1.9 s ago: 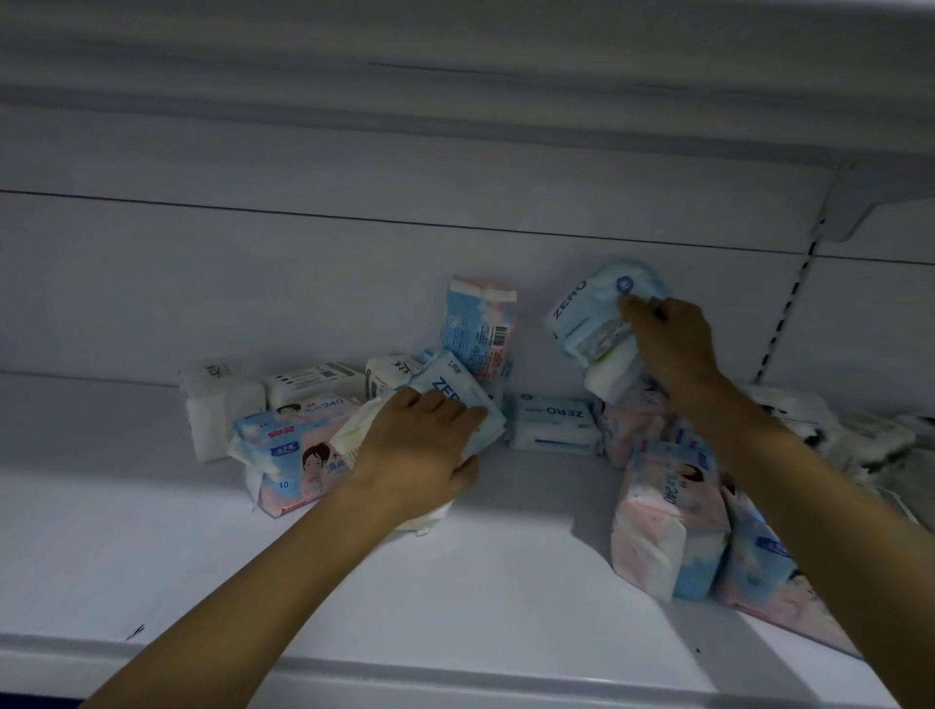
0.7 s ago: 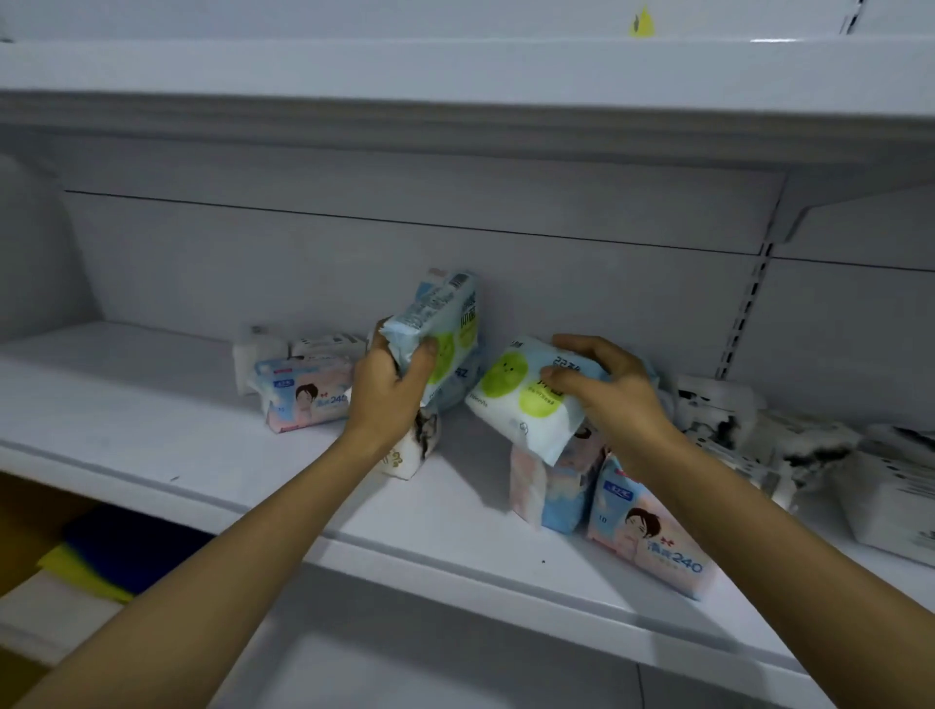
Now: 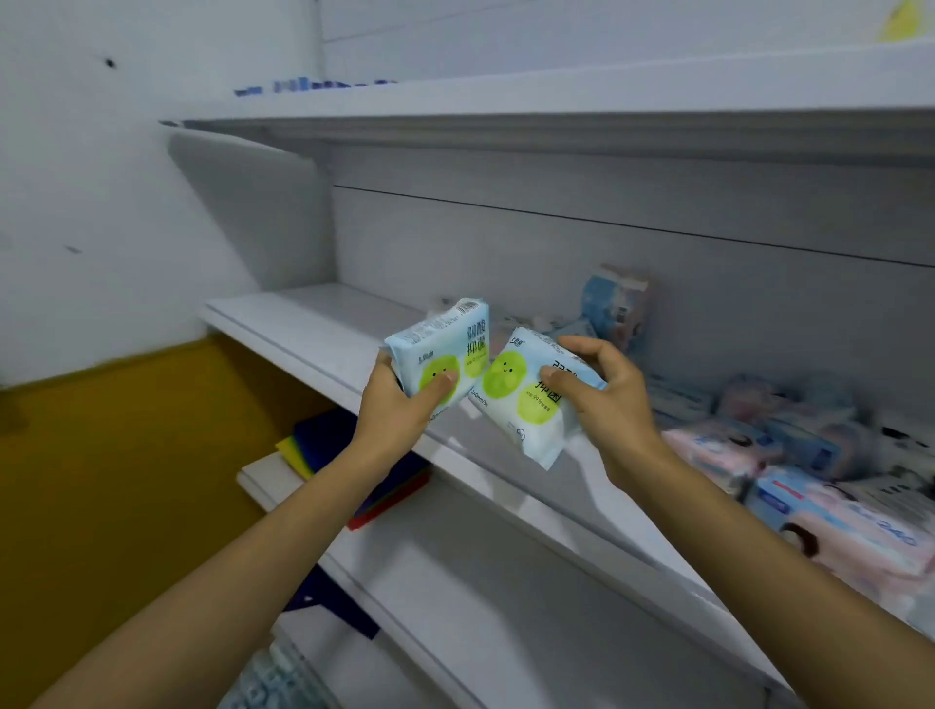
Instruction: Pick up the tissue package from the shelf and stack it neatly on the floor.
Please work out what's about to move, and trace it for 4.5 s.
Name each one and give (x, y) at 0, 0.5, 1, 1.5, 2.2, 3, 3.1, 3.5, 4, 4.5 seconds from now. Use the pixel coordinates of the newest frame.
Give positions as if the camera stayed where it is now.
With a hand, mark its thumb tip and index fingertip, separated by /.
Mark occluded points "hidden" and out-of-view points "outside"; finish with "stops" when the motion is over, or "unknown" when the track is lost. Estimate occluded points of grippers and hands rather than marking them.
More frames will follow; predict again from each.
light blue tissue pack: (441, 352) (49, 396) outside outside (100, 625) outside outside outside outside outside
light blue tissue pack: (532, 393) (232, 421) outside (69, 502) (145, 621) outside outside stops
left hand: (448, 375)/(424, 343) (71, 409)/(67, 377) outside outside/(43, 489) (95, 595)/(84, 634) outside outside outside outside (159, 657)/(151, 614)
right hand: (537, 371)/(547, 344) (229, 396)/(239, 364) outside (3, 507)/(34, 488) (88, 636)/(135, 614) outside outside outside outside (189, 658)/(218, 615)

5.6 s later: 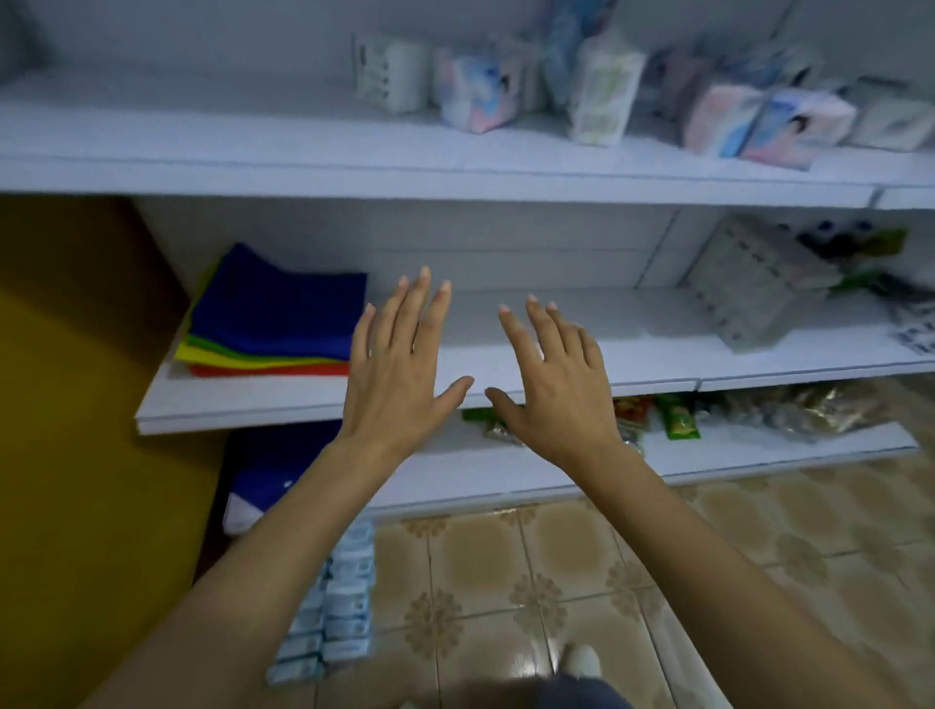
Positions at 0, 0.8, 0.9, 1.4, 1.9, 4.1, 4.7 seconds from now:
light blue tissue pack: hidden hidden (594, 101) (594, 101) (594, 101) (637, 52) outside
light blue tissue pack: hidden hidden hidden (744, 42) (744, 42) outside outside
left hand: (472, 370)/(440, 275) outside outside (829, 141)/(825, 44) (701, 38)/(687, 15) (677, 42)/(668, 3) outside
right hand: (494, 385)/(517, 307) outside outside (870, 163)/(916, 89) (785, 43)/outside (658, 6)/(656, 11) outside

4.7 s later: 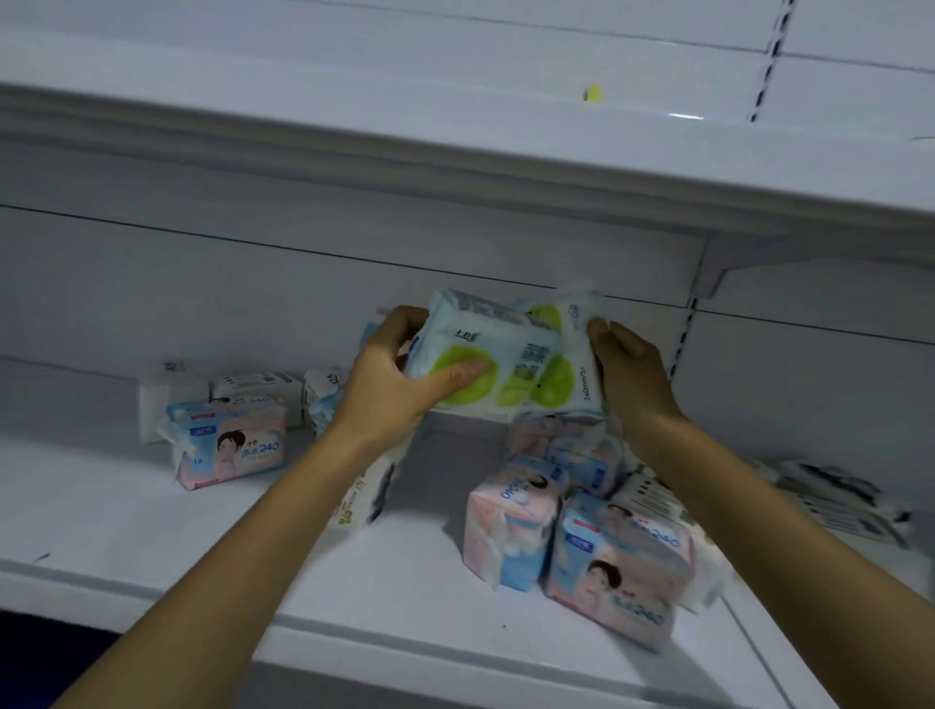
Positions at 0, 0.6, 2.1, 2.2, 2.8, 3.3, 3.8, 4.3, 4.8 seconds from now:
light blue tissue pack: (482, 358) (385, 633) hidden hidden outside outside outside outside outside
light blue tissue pack: (562, 355) (563, 593) hidden hidden outside outside outside outside outside
left hand: (479, 368)/(449, 328) outside/(336, 584) unknown
right hand: (592, 323)/(572, 349) (622, 539)/(582, 557) unknown

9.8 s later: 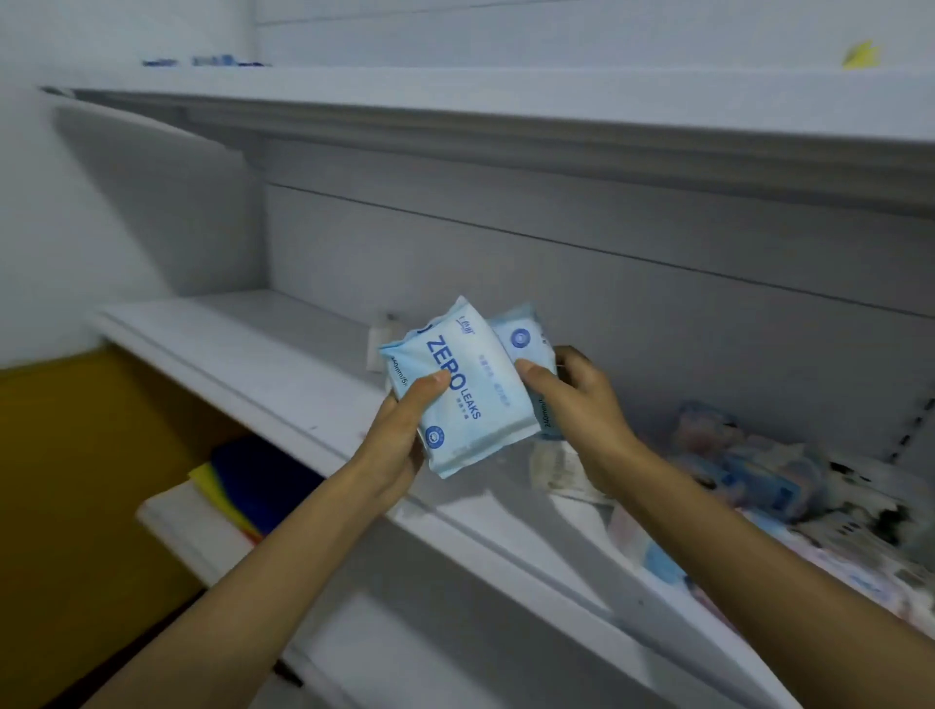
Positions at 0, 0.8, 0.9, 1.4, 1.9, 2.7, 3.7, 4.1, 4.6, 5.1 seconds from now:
light blue ZERO tissue pack: (459, 387) outside outside outside outside outside stops
light blue ZERO tissue pack: (526, 358) outside outside outside outside outside stops
left hand: (456, 381)/(463, 362) outside outside outside outside outside (284, 491)/(284, 385) (600, 593)/(627, 448) (744, 519)/(759, 435) (779, 506)/(750, 457)
right hand: (520, 359)/(523, 368) outside outside outside outside outside (293, 481)/(338, 418) (670, 584)/(740, 514) (891, 545)/outside (831, 485)/(837, 476)

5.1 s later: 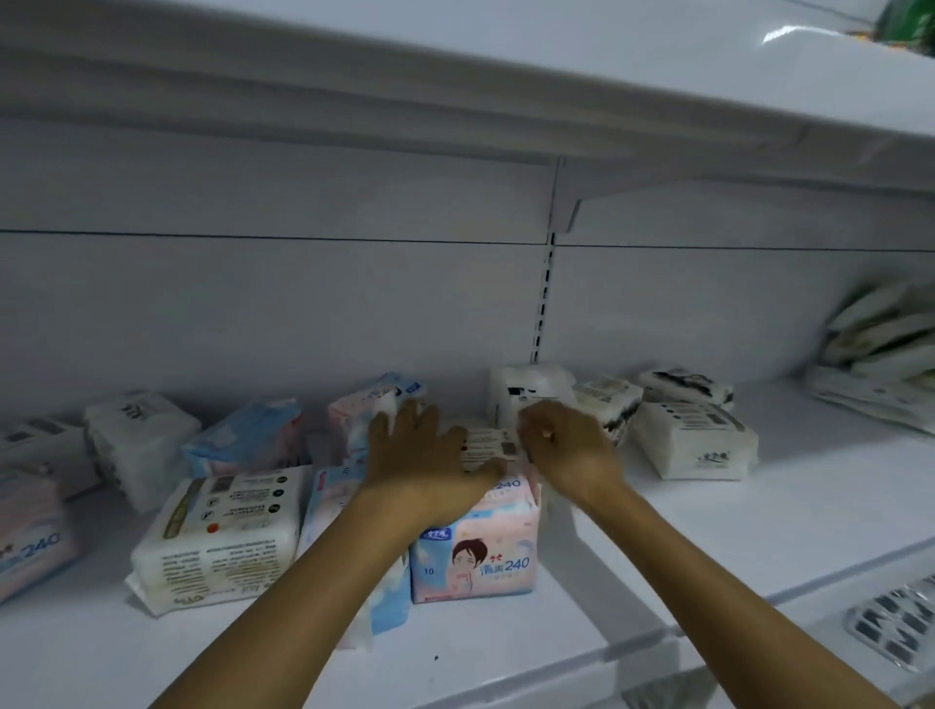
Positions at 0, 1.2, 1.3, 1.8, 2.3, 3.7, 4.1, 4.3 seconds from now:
pink and blue 240 tissue pack: (475, 544) (511, 553) (500, 546) (490, 309) outside outside outside hidden
left hand: (501, 458)/(462, 416) (515, 565)/(477, 480) (494, 574)/(473, 481) (456, 294)/(416, 302) outside outside unknown
right hand: (523, 413)/(522, 401) (497, 414)/(507, 359) (486, 414)/(495, 358) (490, 328)/(467, 287) outside outside outside unknown

